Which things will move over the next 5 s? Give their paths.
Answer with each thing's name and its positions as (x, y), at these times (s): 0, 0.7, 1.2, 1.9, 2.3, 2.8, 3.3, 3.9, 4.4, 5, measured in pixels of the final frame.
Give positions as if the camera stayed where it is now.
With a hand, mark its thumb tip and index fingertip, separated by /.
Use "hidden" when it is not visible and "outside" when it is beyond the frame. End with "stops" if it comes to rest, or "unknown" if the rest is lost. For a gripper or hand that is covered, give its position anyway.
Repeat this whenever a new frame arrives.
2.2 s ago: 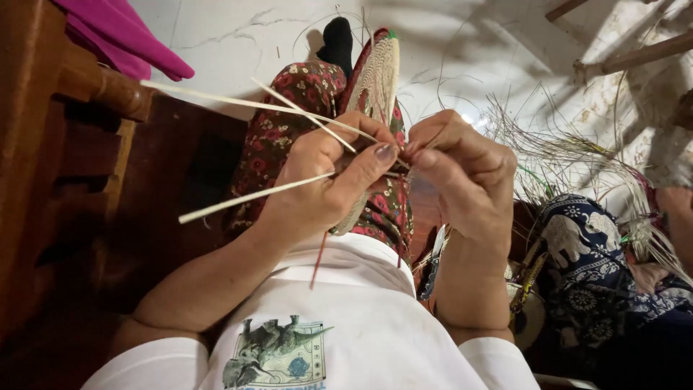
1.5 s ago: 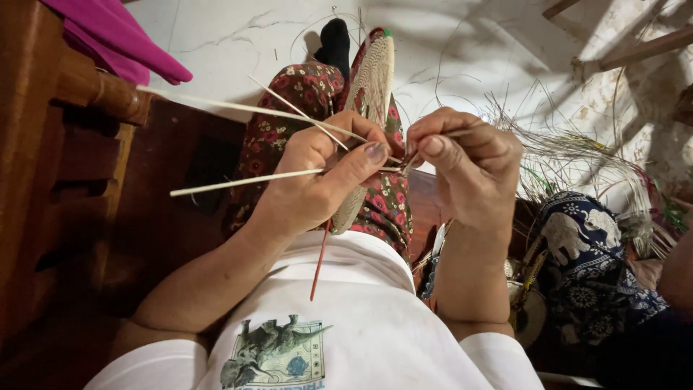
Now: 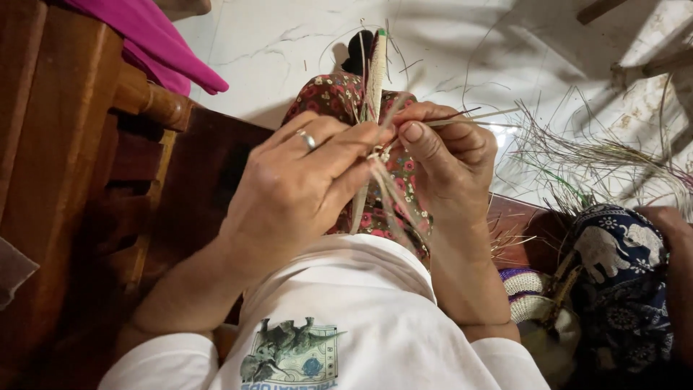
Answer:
round woven straw fan with loose strands: (370, 121) (370, 127) (364, 122) (376, 124) (381, 124) (384, 123) (388, 121) (396, 128) (398, 128) (409, 126)
left hand: (380, 162)/(381, 127) (356, 146)/(365, 134) (374, 144)/(380, 132) (380, 152)/(389, 155) (381, 154)/(388, 162) (387, 152)/(396, 157) (400, 154)/(408, 153) (410, 162)/(419, 164) (415, 164)/(422, 165) (430, 154)/(438, 158)
right hand: (407, 130)/(405, 137) (407, 122)/(397, 116) (403, 131)/(403, 115) (405, 162)/(404, 157) (409, 159)/(404, 154) (421, 154)/(417, 155) (403, 169)/(415, 163) (435, 164)/(431, 160) (446, 160)/(436, 156) (457, 153)/(450, 154)

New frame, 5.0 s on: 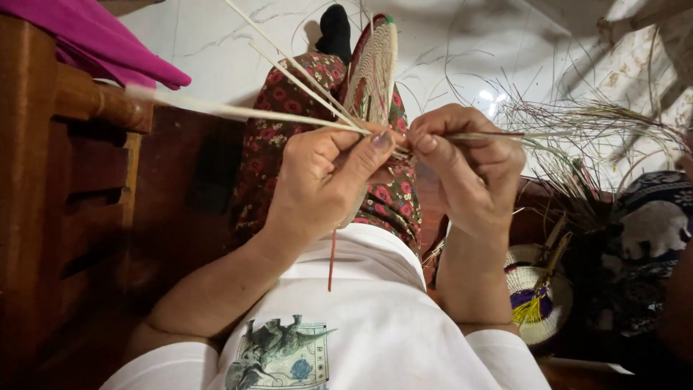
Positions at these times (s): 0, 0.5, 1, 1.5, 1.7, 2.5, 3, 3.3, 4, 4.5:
round woven straw fan with loose strands: (366, 110) (389, 106) (376, 107) (374, 108) (373, 107) (345, 111) (339, 111) (342, 111) (338, 114) (330, 113)
left hand: (388, 141)/(401, 144) (388, 145)/(405, 135) (383, 155)/(383, 140) (388, 154)/(388, 151) (376, 145)/(381, 141) (328, 152)/(332, 137) (354, 153)/(342, 138) (324, 150)/(322, 114) (312, 161)/(302, 146) (325, 148)/(321, 151)
right hand: (422, 135)/(415, 138) (448, 138)/(445, 145) (421, 139)/(421, 135) (417, 137)/(416, 143) (417, 138)/(420, 139) (384, 135)/(388, 132) (377, 137)/(383, 130) (376, 135)/(379, 130) (369, 141)/(371, 137) (362, 152)/(364, 148)

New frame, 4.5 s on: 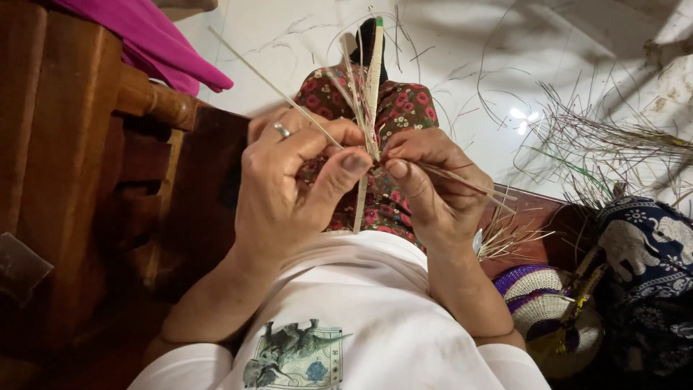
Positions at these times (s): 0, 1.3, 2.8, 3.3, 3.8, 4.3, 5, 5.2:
round woven straw fan with loose strands: (368, 124) (392, 121) (405, 116) (402, 114) (397, 117) (396, 121) (388, 121) (389, 119)
left hand: (364, 157)/(356, 158) (397, 171)/(401, 160) (425, 147)/(440, 136) (421, 156)/(425, 151) (416, 149)/(417, 140) (410, 145)/(416, 136) (395, 142)/(412, 136) (393, 156)/(398, 136)
right hand: (395, 163)/(397, 159) (427, 165)/(426, 158) (466, 151)/(462, 142) (462, 152)/(458, 143) (457, 148)/(456, 141) (452, 149)/(452, 144) (439, 150)/(438, 143) (441, 151)/(440, 142)

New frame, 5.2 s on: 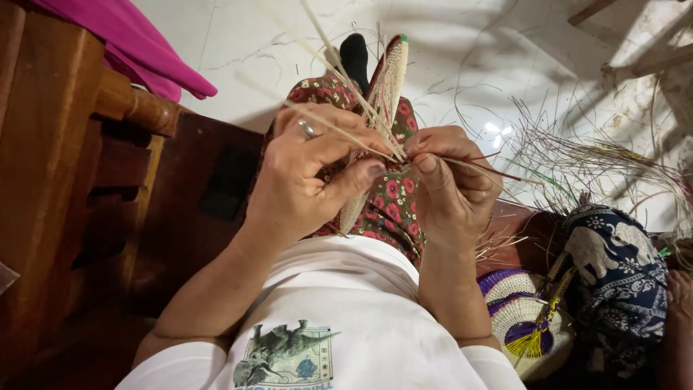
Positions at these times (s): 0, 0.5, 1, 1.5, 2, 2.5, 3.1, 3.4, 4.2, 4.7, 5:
round woven straw fan with loose strands: (376, 128) (371, 129) (373, 128) (383, 129) (421, 131) (408, 124) (404, 121) (402, 123) (380, 129) (373, 126) (368, 125)
left hand: (380, 163)/(384, 144) (382, 142)/(386, 144) (382, 175)/(354, 104) (402, 142)/(408, 97) (458, 151)/(443, 107) (426, 157)/(425, 152) (427, 156)/(419, 156) (422, 144)/(415, 153) (371, 158)/(330, 142) (364, 168)/(352, 147) (370, 150)/(360, 152)
right hand: (424, 158)/(422, 150) (412, 162)/(411, 152) (412, 158)/(413, 150) (436, 151)/(436, 141) (478, 160)/(476, 153) (456, 153)/(453, 148) (450, 153)/(445, 149) (444, 152)/(440, 145) (418, 158)/(413, 151) (412, 153)/(407, 146) (405, 152)/(402, 148)

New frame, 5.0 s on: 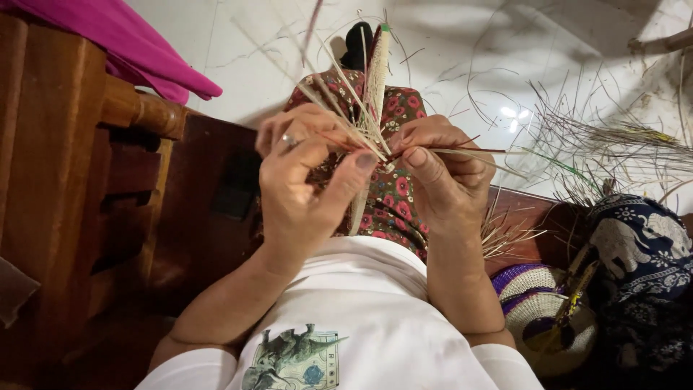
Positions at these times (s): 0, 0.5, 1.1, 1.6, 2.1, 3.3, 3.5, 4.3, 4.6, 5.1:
round woven straw fan with loose strands: (369, 126) (368, 126) (365, 128) (361, 128) (359, 129) (360, 132) (360, 125) (379, 116) (388, 125) (386, 129)
left hand: (372, 153)/(361, 155) (356, 155)/(357, 154) (346, 179)/(348, 165) (332, 144)/(341, 144) (328, 139)/(337, 143) (346, 143)/(340, 169) (360, 144)/(366, 145) (386, 157)/(387, 154) (394, 168)/(404, 164) (385, 168)/(393, 170)
right hand: (411, 152)/(407, 148) (409, 152)/(404, 145) (406, 154)/(400, 146) (404, 152)/(398, 145) (401, 153)/(396, 146) (392, 153)/(392, 146) (390, 156)/(390, 147) (409, 159)/(411, 147) (419, 163)/(414, 150) (408, 173)/(399, 159)

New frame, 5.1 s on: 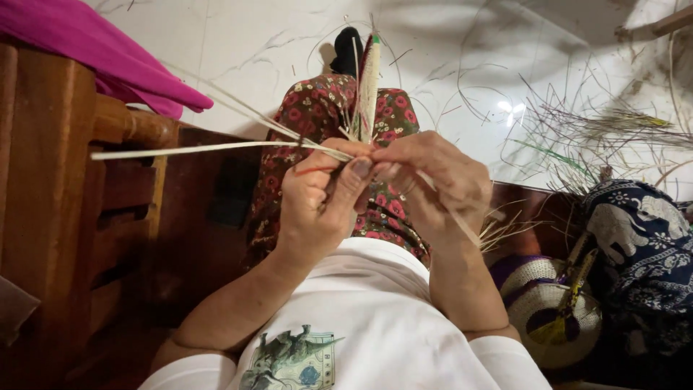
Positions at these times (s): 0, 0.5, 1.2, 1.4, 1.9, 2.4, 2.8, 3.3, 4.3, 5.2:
round woven straw fan with loose strands: (364, 128) (368, 118) (401, 123) (392, 138) (347, 158) (332, 156) (436, 174) (417, 154) (377, 111) (385, 127)
small black-handled knife: hidden hidden hidden hidden hidden hidden hidden (496, 251) (523, 238) (432, 166)
left hand: (365, 165)/(375, 168) (400, 172)/(396, 147) (416, 167)/(417, 159) (406, 155)/(410, 142) (427, 168)/(434, 160) (445, 175)/(449, 163) (470, 213)/(472, 207) unknown
right hand: (388, 169)/(379, 156) (410, 131)/(399, 132) (437, 168)/(435, 153) (431, 167)/(432, 150) (432, 183)/(427, 169) (478, 172)/(475, 168) (496, 219)/(496, 215) (547, 238)/(546, 238) (512, 246)/(520, 229) (399, 183)/(413, 162)

